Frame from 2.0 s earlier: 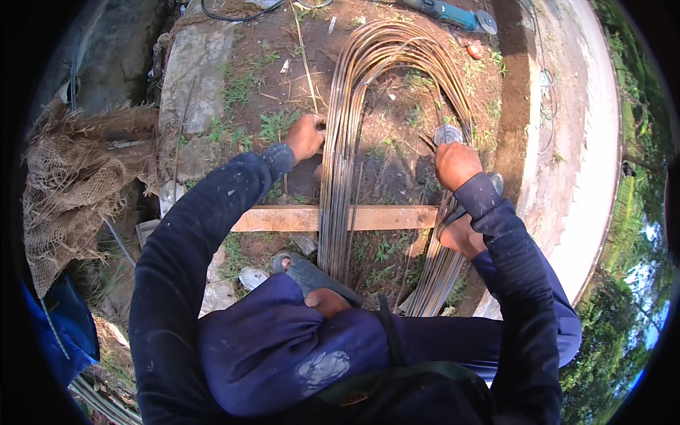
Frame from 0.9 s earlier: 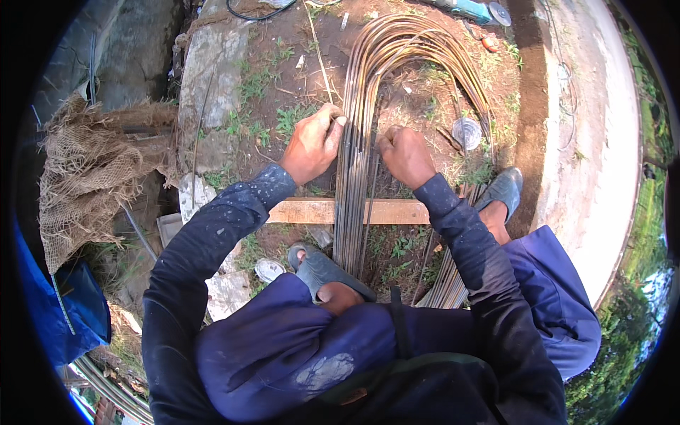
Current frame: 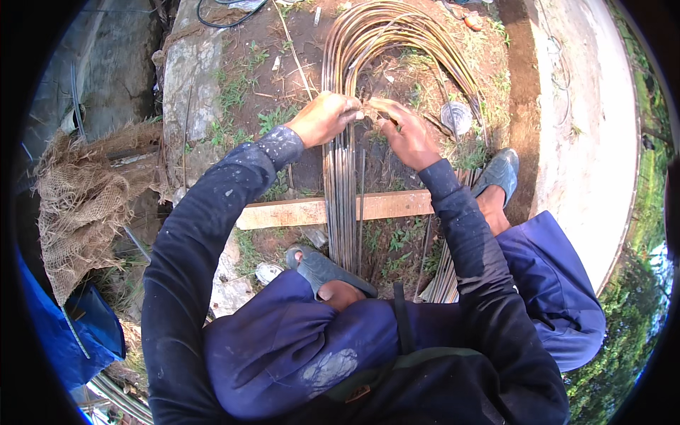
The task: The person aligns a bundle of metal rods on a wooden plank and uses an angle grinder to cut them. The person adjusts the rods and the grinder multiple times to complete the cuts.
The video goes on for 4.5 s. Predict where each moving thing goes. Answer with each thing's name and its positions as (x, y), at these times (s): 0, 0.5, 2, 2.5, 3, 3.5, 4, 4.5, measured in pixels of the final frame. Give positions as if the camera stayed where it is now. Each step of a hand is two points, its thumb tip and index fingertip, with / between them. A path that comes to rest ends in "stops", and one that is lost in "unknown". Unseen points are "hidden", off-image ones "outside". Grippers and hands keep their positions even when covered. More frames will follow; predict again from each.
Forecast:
thin tie wire: (362, 108) (349, 116) (342, 119) (340, 121) (339, 124) (341, 120) (343, 120) (354, 118)
left hand: (359, 116)/(358, 111) (336, 106)/(334, 107) (329, 82)/(329, 87) (375, 98)/(364, 101) (325, 124)/(322, 119) (310, 119)/(317, 113) (316, 120)/(324, 114) (340, 114)/(341, 115)
right hand: (379, 121)/(376, 104) (361, 118)/(380, 119) (359, 139)/(375, 161) (290, 151)/(301, 145) (327, 156)/(331, 139) (372, 130)/(371, 121) (368, 125)/(367, 120) (366, 122)/(365, 120)

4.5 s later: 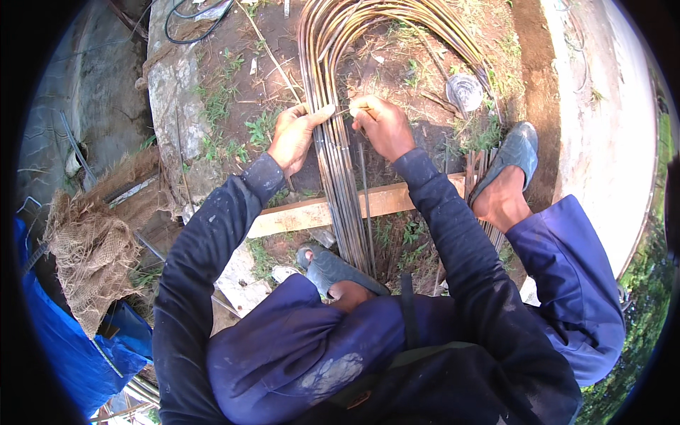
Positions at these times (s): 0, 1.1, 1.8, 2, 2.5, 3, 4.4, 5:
bundle of U-bent metal rods: (333, 143) (331, 144) (331, 146) (330, 144) (332, 143) (333, 157) stops
thin tie wire: (340, 113) (329, 117) (325, 118) (325, 117) (326, 116) (331, 115) hidden hidden
single straight metal rod: (367, 204) (367, 204) (367, 204) (367, 204) (367, 204) (363, 208) (362, 219) (378, 221)
left hand: (328, 108)/(330, 109) (314, 120)/(328, 115) (309, 122)/(318, 105) (310, 122)/(315, 107) (311, 114)/(315, 109) (322, 143)/(327, 128) (269, 313)/(268, 305) (406, 274)/(393, 279)
right hand: (358, 112)/(357, 111) (343, 102)/(337, 106) (342, 104)/(337, 107) (342, 102)/(336, 105) (347, 104)/(344, 104) (364, 147)/(369, 151) (371, 161)/(358, 162) (409, 181)/(409, 162)

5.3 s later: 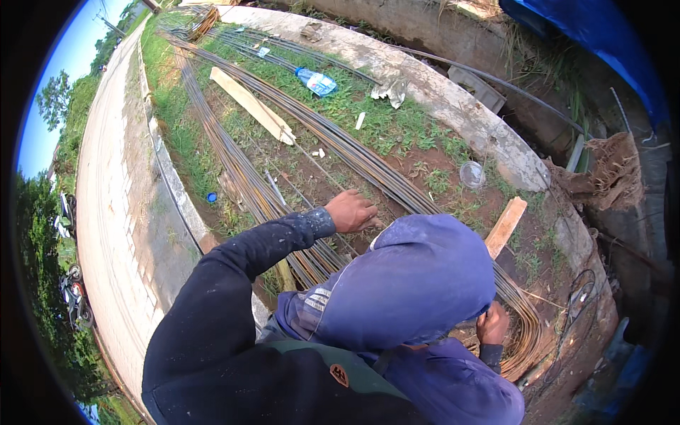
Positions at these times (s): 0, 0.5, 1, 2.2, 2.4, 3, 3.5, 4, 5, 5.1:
bundle of U-bent metal rods: (506, 289) (506, 289) (506, 289) (506, 289) (506, 289) (506, 289) (506, 289) (506, 289) (490, 271) (490, 270)
single straight metal rod: (449, 275) (438, 279) (437, 284) (450, 280) (438, 268) (440, 289) (433, 289) (413, 259) (425, 255) (430, 254)
single straight metal rod: (329, 177) (324, 173) (411, 238) (399, 218) (428, 273) (435, 294) (426, 294) (397, 262) (411, 252) (414, 250)
left hand: (374, 223)/(369, 214) (355, 217)/(353, 211) (387, 236)/(399, 228) (427, 257)/(428, 245) (426, 262)/(421, 248) (431, 278)/(420, 268) (416, 269)/(410, 258) (400, 244)/(390, 232) (389, 221)/(391, 209) (392, 223)/(396, 207)
right hand: (478, 305)/(486, 314) (469, 301)/(478, 304) (488, 304)/(486, 302) (476, 311)/(481, 310) (467, 302)/(473, 303) (461, 316)/(468, 325) (451, 314)/(460, 321) (433, 288)/(441, 298) (482, 273)/(496, 273) (481, 270)/(495, 271)

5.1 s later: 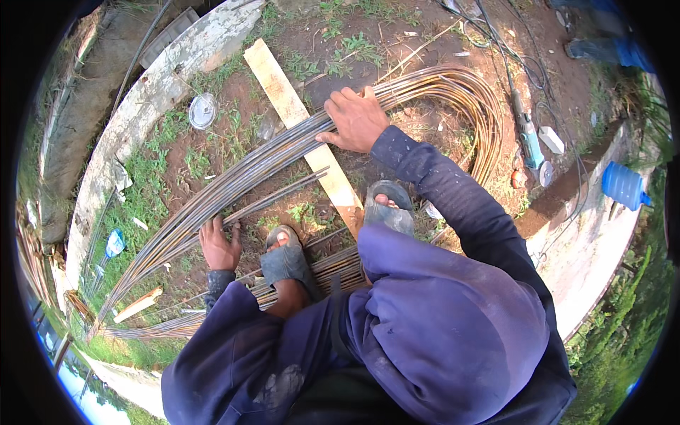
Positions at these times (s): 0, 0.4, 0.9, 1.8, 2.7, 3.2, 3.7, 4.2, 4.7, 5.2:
bundle of U-bent metal rods: (327, 121) (330, 121) (339, 120) (353, 113) (375, 108) (373, 111) (390, 110) (395, 119) stops
single straight metal rod: (282, 190) (324, 178) (324, 178) (324, 178) (324, 178) (324, 178) (324, 178) (324, 178) (324, 178) hidden
single straight metal rod: (282, 195) (309, 187) (309, 187) (309, 187) (309, 187) (309, 187) (309, 187) (309, 187) (309, 187) hidden
teal angle grinder: (528, 138) (528, 138) (528, 138) (528, 138) (528, 138) (528, 138) (528, 138) (520, 146) (524, 140) (601, 159)
left hand: (236, 225)/(221, 216) (242, 206)/(225, 196) (279, 162)/(266, 141) (335, 147)/(316, 107) (351, 132)/(346, 110) (349, 123)/(344, 106) (351, 128)/(338, 98) (233, 114)/(227, 96) (283, 160)/(274, 138) (580, 150)/(577, 69)
right hand: (320, 137)/(333, 112) (317, 146)/(324, 120) (363, 166)/(370, 144) (388, 110)/(375, 88) (476, 257)/(448, 227) (460, 337)/(440, 317) (530, 156)/(521, 158) (527, 134)/(514, 139) (528, 127)/(519, 130) (603, 159)/(597, 152)

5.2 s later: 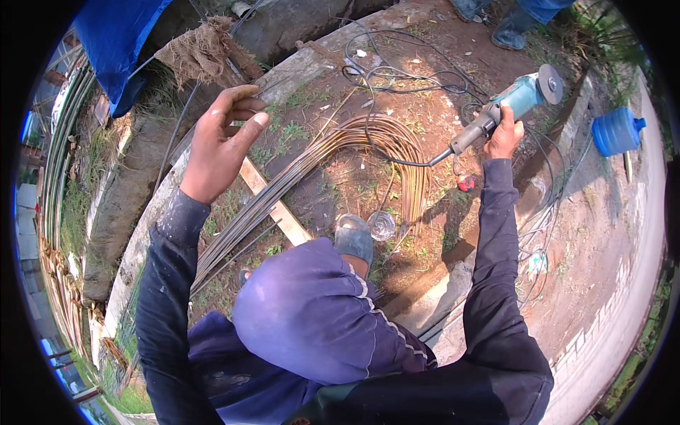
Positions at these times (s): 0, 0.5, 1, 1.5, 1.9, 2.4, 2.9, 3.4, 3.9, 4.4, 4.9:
teal angle grinder: (508, 106) (366, 44) (307, 160) (312, 177) (275, 153) (268, 131) (290, 193) (296, 193) (301, 199) stops
left hand: (265, 120)/(259, 92) (405, 5)/outside (320, 165)/(327, 162) (320, 180)/(329, 177) (283, 145)/(287, 143) (269, 122)/(278, 119) (298, 184)/(298, 185) (306, 188)/(306, 189) (311, 194)/(312, 195) stops
right hand: (505, 103)/(504, 104) (376, 52)/outside (319, 222)/(324, 216) (327, 226)/(328, 224) (307, 212)/(323, 191) (298, 196)/(316, 171) (319, 240)/(330, 222) (322, 238)/(335, 226) (322, 247)/(336, 235) stops

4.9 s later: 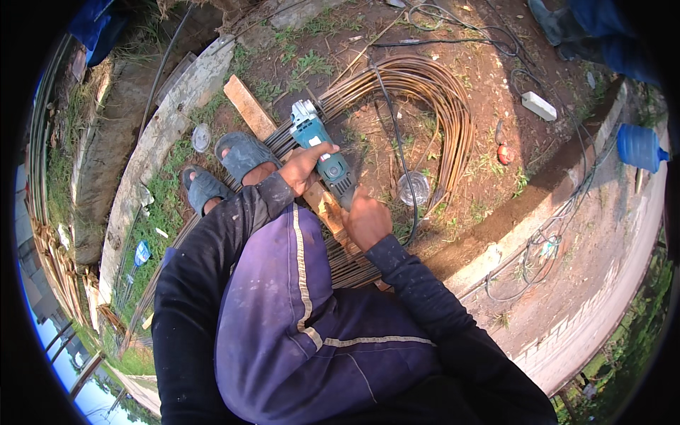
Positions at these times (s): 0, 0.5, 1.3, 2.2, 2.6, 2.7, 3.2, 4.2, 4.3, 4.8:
teal angle grinder: (322, 152) (324, 152) (324, 150) (322, 147) (325, 145) (323, 146) (327, 149) (322, 141) stops
left hand: (335, 147)/(335, 148) (336, 146)/(335, 147) (336, 146)/(335, 147) (334, 140)/(334, 141) (336, 138)/(334, 140) (336, 140)/(335, 142) (339, 144)/(339, 147) (333, 132)/(332, 135) (331, 130)/(329, 133) (336, 131)/(332, 132)
right hand: (343, 211)/(363, 194) (343, 210)/(363, 196) (344, 209)/(363, 196) (338, 204)/(362, 191) (346, 202)/(360, 192) (344, 202)/(361, 193) (346, 208)/(364, 197) (345, 195)/(358, 185) stops

